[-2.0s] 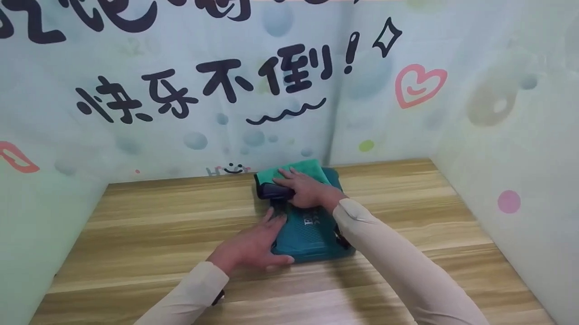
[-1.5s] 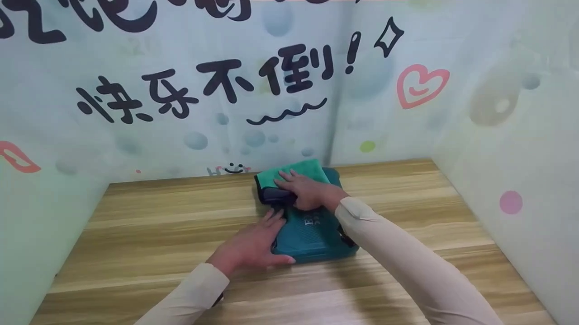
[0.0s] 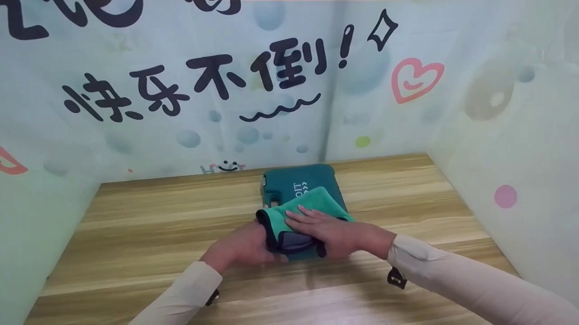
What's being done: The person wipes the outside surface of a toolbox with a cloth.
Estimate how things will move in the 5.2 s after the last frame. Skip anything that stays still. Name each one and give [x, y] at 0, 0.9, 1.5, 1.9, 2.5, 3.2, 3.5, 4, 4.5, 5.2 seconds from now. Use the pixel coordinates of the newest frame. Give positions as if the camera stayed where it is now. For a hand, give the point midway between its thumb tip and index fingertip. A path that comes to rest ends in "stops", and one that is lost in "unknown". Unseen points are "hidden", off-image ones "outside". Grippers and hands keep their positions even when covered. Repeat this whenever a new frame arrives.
green cloth with dark trim: [303, 219] [315, 179] [319, 177] [323, 185] [329, 204] [330, 217] [316, 219] [306, 222] [313, 223] [327, 211]
right hand: [304, 228] [312, 179] [316, 178] [323, 187] [331, 207] [326, 224] [310, 231] [293, 237] [307, 238] [329, 216]

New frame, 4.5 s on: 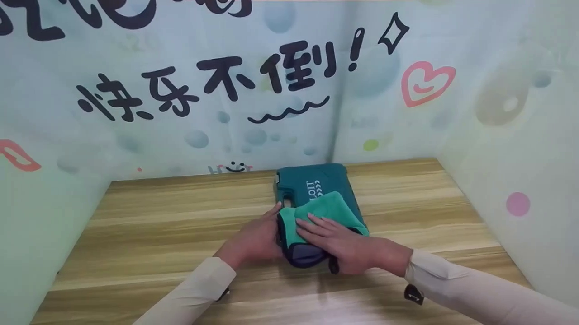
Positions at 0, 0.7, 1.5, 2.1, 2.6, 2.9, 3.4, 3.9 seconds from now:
green cloth with dark trim: [319, 227] [334, 215] [329, 177] [327, 171] [310, 175] [306, 177] [304, 191] [302, 191]
right hand: [313, 241] [335, 220] [323, 174] [318, 169] [299, 172] [296, 177] [295, 198] [289, 197]

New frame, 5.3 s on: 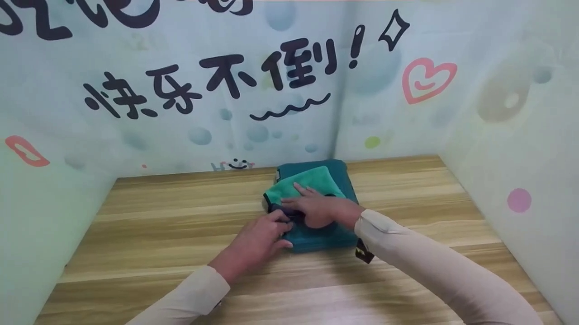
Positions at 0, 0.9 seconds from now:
green cloth with dark trim: [303, 192] [324, 180]
right hand: [292, 205] [318, 184]

